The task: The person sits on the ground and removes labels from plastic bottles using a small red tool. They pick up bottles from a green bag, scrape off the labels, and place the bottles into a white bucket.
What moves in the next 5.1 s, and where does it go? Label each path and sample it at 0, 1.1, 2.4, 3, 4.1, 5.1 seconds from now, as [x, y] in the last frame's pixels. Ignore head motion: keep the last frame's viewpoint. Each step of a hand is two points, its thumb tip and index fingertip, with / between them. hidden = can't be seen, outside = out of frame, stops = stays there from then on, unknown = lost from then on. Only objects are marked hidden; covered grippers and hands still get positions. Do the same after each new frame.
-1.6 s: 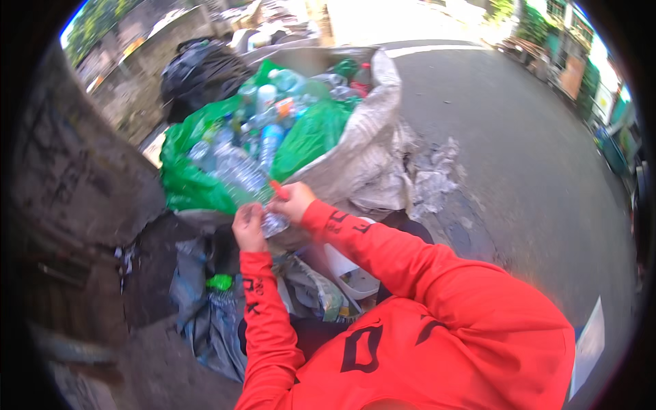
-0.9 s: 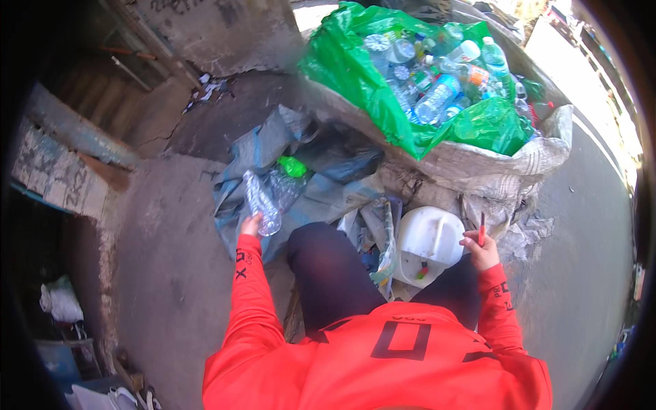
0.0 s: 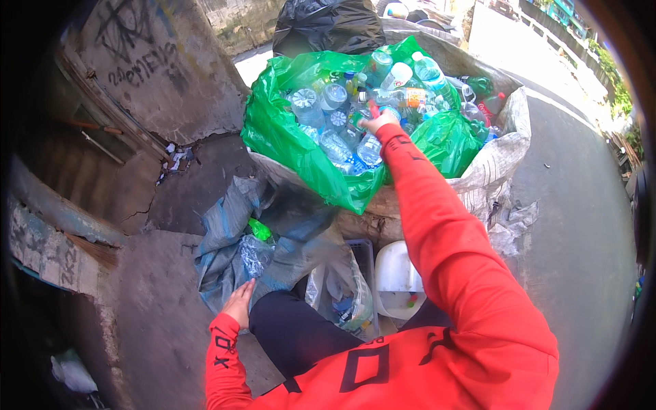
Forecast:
small red knife: [374, 109] [394, 134] [321, 213] [335, 238] [441, 135] [359, 168]
large clear ribbed water bottle: [373, 142] [366, 117] [266, 242] [263, 238] [281, 284] [336, 236]
light blue bottle label: hidden [373, 109] [282, 199] [269, 200] [370, 157] hidden
white bottle cap: hidden hidden [237, 145] [216, 159] [259, 159] hidden
left hand: [256, 310]/[252, 279] [257, 214]/[254, 195] [245, 220]/[279, 187] [238, 224]/[270, 191] [259, 284]/[297, 204] [339, 241]/[309, 199]
right hand: [361, 121]/[381, 113] [374, 128]/[377, 138] [339, 235]/[323, 206] [355, 252]/[339, 228] [412, 136]/[412, 140] [347, 175]/[377, 181]

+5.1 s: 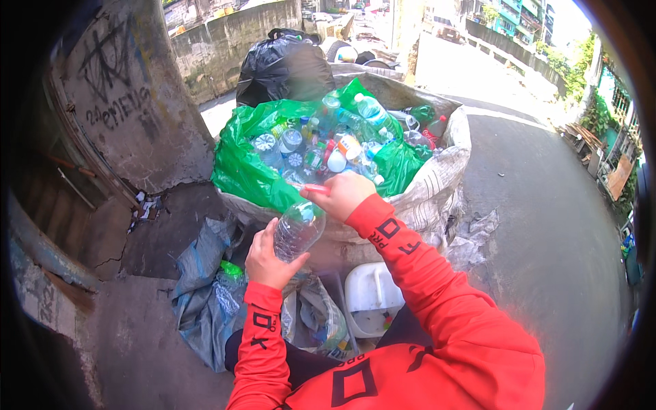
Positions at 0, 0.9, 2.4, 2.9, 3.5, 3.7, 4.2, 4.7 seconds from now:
small red knife: [316, 190] [346, 198] [257, 261] [239, 260] [233, 266] [229, 266] [231, 247] [302, 232]
large clear ribbed water bottle: [298, 230] [315, 274] [234, 312] [232, 309] [233, 306] [238, 304] [243, 298] [242, 294]
white bottle cap: hidden [347, 219] [220, 294] [224, 294] [222, 291] [227, 288] [232, 275] [303, 258]
left hand: [305, 255]/[276, 220] [304, 288]/[330, 256] [207, 284]/[219, 257] [225, 296]/[224, 261] [224, 291]/[223, 257] [228, 288]/[227, 255] [237, 273]/[232, 244] [239, 284]/[230, 243]
right hand: [306, 195]/[332, 200] [350, 233]/[330, 216] [225, 293]/[216, 286] [251, 261]/[244, 257] [247, 269]/[245, 261] [245, 266]/[241, 257] [240, 280]/[243, 262] [306, 254]/[305, 248]

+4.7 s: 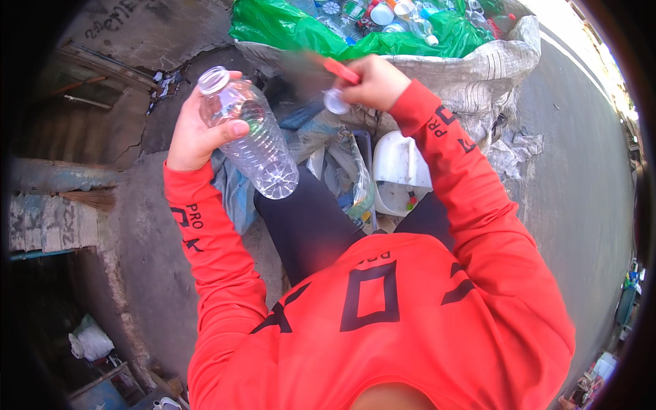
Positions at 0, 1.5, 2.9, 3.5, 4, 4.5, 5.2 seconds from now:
small red knife: [338, 70] [349, 70] [526, 252] [542, 248] [554, 244] [521, 114] [334, 113]
large clear ribbed water bottle: [249, 135] [293, 74] [519, 258] [543, 258] [549, 247] [501, 73] [225, 171]
left hand: [245, 121]/[240, 75] [311, 76]/[304, 74] [279, 103]/[279, 98] [274, 113]/[269, 107] [280, 117]/[275, 111] [331, 89]/[327, 74] [226, 193]/[212, 190]
right hand: [340, 96]/[339, 90] [332, 93]/[335, 89] [525, 256]/[529, 263] [549, 250]/[554, 256] [560, 251]/[558, 254] [508, 107]/[504, 102] [317, 126]/[319, 135]

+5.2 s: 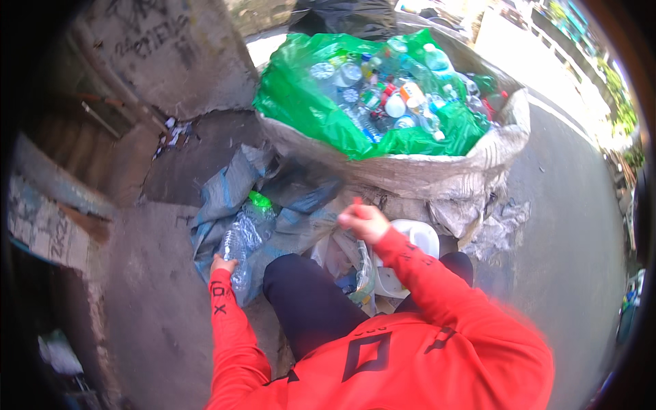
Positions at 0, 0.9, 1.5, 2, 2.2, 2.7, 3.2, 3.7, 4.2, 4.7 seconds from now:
small red knife: [358, 206] hidden hidden [483, 108] [432, 122] [459, 90] [392, 52] [357, 161] [349, 170] [345, 171]
large clear ribbed water bottle: [241, 240] [255, 211] stops
clear Royal soda bottle: [420, 105] [420, 105] [420, 105] [420, 105] [420, 105] [430, 91] [374, 153] [311, 129] [294, 122] [294, 119]
orange Royal label: [412, 94] [412, 94] [412, 94] [412, 94] [412, 94] [422, 88] [369, 194] [325, 164] [318, 157] [320, 158]
white bottle cap: [439, 135] [439, 135] [439, 135] [439, 135] [432, 126] [410, 101] [380, 72] [281, 60] [250, 54] [249, 50]
left hand: [235, 259]/[220, 252] [190, 216]/[206, 207] [241, 193]/[262, 167] [217, 160]/[231, 151] [204, 171]/[215, 161] [224, 159]/[230, 147] [371, 194]/[375, 162] [309, 156]/[313, 132] [285, 152]/[299, 131] [291, 153]/[293, 128]
right hand: [342, 217]/[342, 224] [522, 284]/[506, 287] [595, 310]/[584, 318] [476, 107]/[474, 109] [432, 134]/[441, 128] [453, 100]/[460, 97] [378, 71]/[376, 66] [363, 176]/[351, 161] [360, 190]/[355, 166] [350, 186]/[346, 160]

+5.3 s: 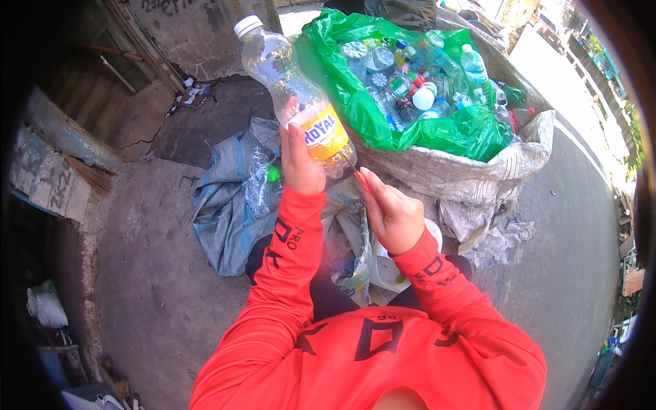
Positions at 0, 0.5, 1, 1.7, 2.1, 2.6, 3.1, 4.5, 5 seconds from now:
small red knife: [360, 177] [368, 164] [364, 166] [364, 164] [368, 159] [377, 156] [386, 154] [399, 172] [367, 217]
clear Royal soda bottle: [297, 100] [301, 99] [294, 102] [302, 99] [300, 98] [305, 138] [310, 118] [323, 142] [305, 144]
orange Royal label: [321, 134] [325, 134] [318, 130] [325, 133] [329, 137] [327, 154] [337, 163] [361, 176] [367, 218]
white bottle cap: [248, 27] [252, 25] [241, 32] [248, 31] [242, 30] [233, 78] [254, 51] [278, 92] [253, 102]
left hand: [278, 127]/[305, 107] [279, 127]/[316, 110] [272, 126]/[307, 109] [284, 129]/[313, 112] [308, 146]/[312, 111] [290, 154]/[323, 108] [325, 131]/[312, 105] [339, 130]/[332, 130] [292, 115]/[297, 122]
right hand: [369, 195]/[366, 169] [379, 185]/[374, 156] [379, 187]/[371, 159] [383, 185]/[372, 157] [376, 179]/[370, 137] [369, 178]/[356, 161] [400, 163]/[387, 150] [377, 179]/[395, 184] [362, 236]/[364, 227]

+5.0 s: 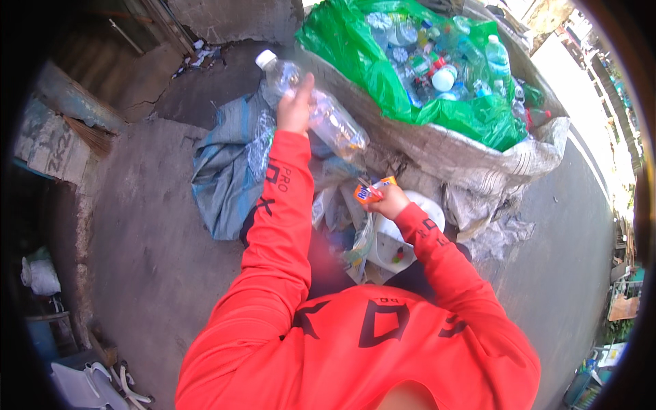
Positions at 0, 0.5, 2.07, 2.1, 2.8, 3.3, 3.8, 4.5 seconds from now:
small red knife: [373, 190] [372, 187] [486, 163] [484, 172] [423, 170] [425, 171] [435, 164] [389, 137]
clear Royal soda bottle: [317, 108] [310, 108] [352, 183] [350, 183] [395, 146] [399, 155] [405, 140] [355, 105]
orange Royal label: [373, 191] [336, 234] stops
white bottle cap: [266, 59] [278, 49] [459, 160] [459, 169] hidden hidden hidden hidden
left hand: [308, 76]/[311, 84] [321, 88]/[314, 82] [368, 203]/[376, 191] [365, 200]/[371, 187] [403, 151]/[403, 141] [401, 172]/[392, 164] [398, 161]/[395, 157] [346, 122]/[346, 124]
right hand: [366, 209]/[369, 200] [357, 192]/[366, 198] [446, 186]/[444, 161] [451, 187]/[450, 162] [397, 177]/[400, 166] [400, 181]/[396, 180] [412, 164]/[408, 164] [368, 140]/[365, 137]

